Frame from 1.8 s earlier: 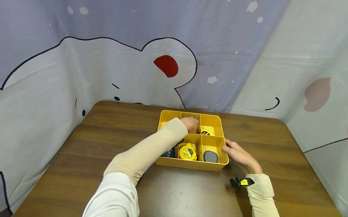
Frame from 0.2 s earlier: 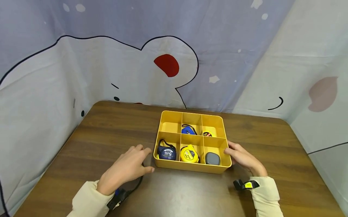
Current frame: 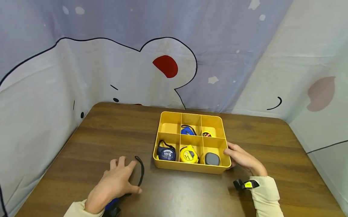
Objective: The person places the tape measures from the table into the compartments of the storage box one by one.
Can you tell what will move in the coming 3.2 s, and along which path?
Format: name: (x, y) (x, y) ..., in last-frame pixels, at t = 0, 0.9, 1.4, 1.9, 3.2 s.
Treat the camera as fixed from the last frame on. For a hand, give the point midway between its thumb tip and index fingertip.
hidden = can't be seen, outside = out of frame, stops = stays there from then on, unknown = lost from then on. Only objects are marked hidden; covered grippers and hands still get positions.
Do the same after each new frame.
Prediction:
small blue tape measure with metal clip and black strap: (113, 204) (114, 193) (115, 179) (124, 158) hidden
left hand: (140, 176) (120, 192) (120, 176) (127, 152) unknown

